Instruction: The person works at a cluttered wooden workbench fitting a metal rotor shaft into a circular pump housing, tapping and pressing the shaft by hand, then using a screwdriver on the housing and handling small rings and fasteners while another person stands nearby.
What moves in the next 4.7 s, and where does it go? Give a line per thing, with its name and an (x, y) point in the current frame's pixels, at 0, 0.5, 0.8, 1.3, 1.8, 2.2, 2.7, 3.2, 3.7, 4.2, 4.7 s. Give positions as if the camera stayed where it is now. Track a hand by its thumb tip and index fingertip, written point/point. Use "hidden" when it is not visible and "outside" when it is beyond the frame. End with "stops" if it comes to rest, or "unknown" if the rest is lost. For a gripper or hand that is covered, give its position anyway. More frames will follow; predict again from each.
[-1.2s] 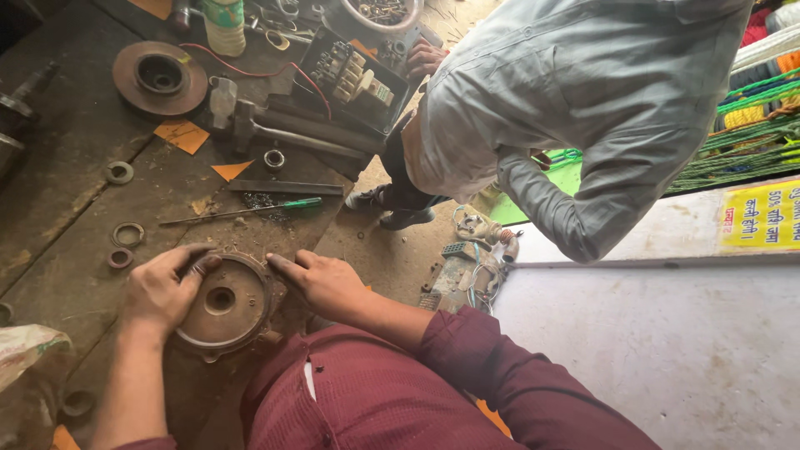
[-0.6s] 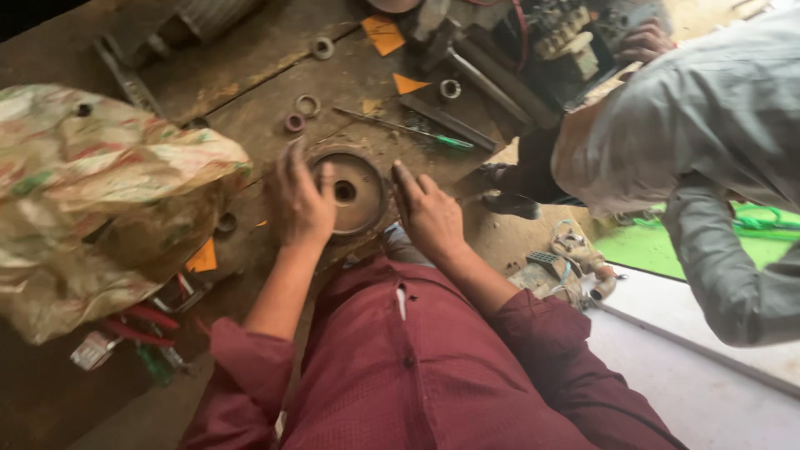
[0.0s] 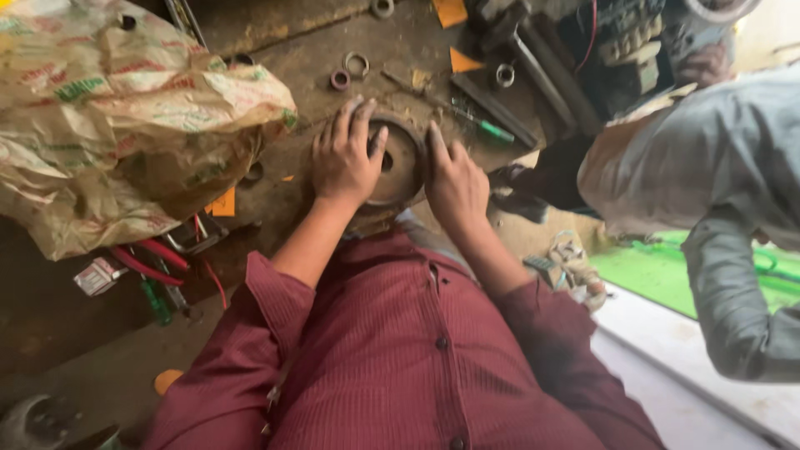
round metal pump housing: (382, 161) (381, 160) (381, 159) (381, 161) (380, 156) (378, 157) (374, 160) (387, 172) (404, 175) stops
left hand: (388, 125)/(372, 91) (388, 126)/(372, 89) (386, 127)/(372, 92) (384, 127)/(368, 93) (373, 121)/(321, 76) (376, 122)/(354, 82) (388, 113)/(373, 100) (376, 130)/(367, 121) (381, 143)/(367, 132) (408, 143)/(393, 134) (404, 143)/(395, 131)
right hand: (430, 160)/(436, 124) (431, 160)/(435, 127) (425, 152)/(429, 121) (418, 138)/(409, 102) (404, 121)/(390, 96) (471, 134)/(456, 113) (481, 174)/(474, 150) (475, 210)/(482, 184) (456, 195)/(465, 170) (451, 184)/(460, 154) (452, 181)/(461, 150)

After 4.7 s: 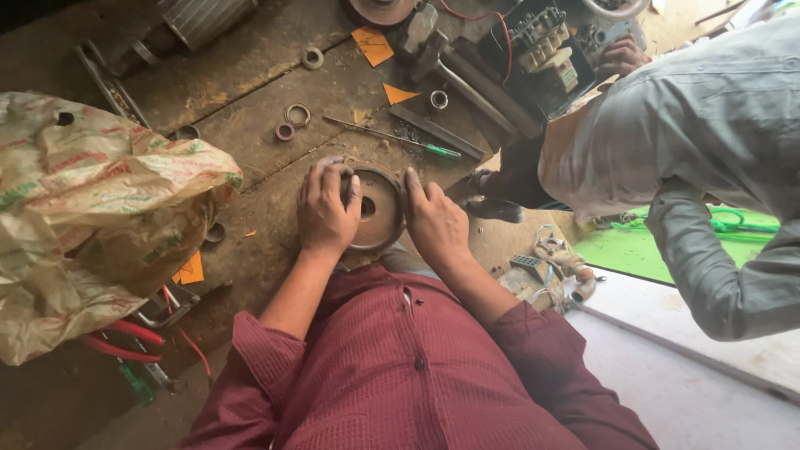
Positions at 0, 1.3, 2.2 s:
round metal pump housing: (364, 207) (364, 210) (356, 192)
left hand: (356, 178)/(345, 168) (382, 178)/(383, 159) (352, 167)/(343, 137)

